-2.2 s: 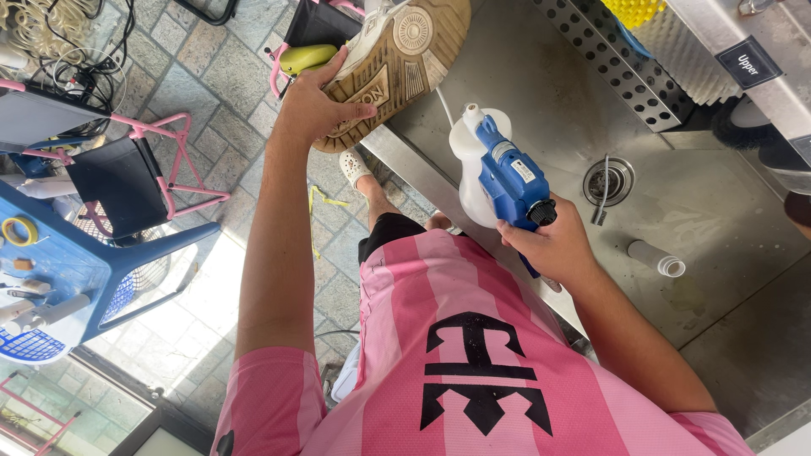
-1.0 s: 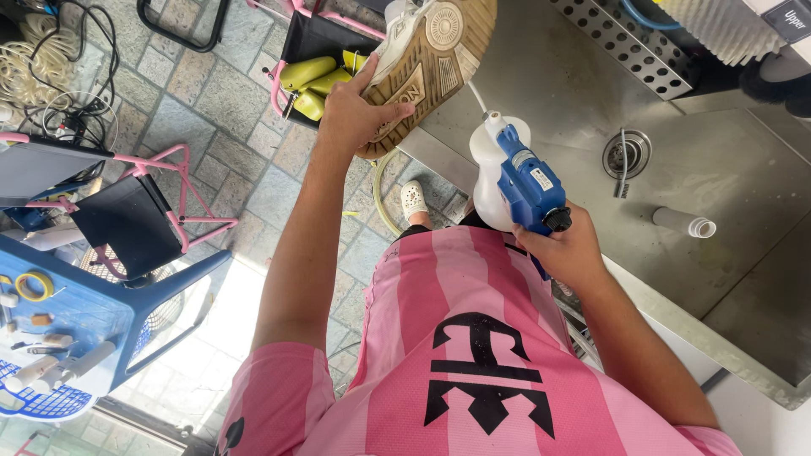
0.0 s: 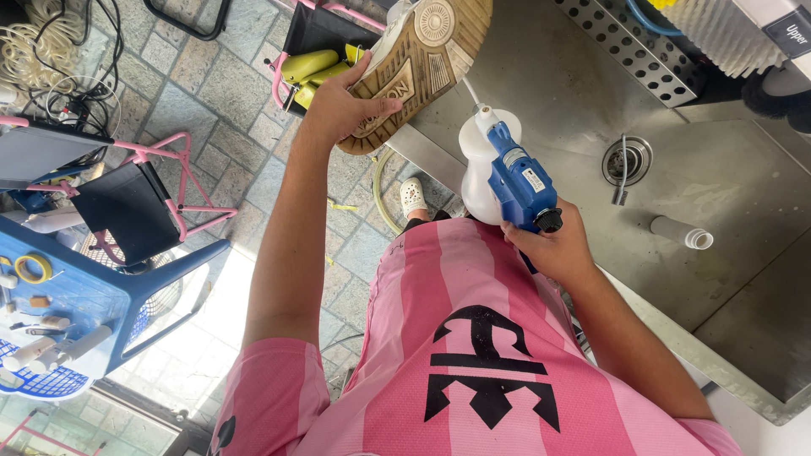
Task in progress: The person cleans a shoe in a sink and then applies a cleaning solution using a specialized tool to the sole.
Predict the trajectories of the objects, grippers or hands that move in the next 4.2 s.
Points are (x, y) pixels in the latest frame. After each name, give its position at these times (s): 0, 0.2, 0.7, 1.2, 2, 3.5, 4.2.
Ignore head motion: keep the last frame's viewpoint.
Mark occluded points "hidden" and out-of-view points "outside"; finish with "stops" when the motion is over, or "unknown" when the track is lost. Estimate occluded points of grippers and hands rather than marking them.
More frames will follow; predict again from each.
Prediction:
blue spray gun with white bottle: (512, 177) (512, 177) (503, 190) (503, 193) (498, 190) stops

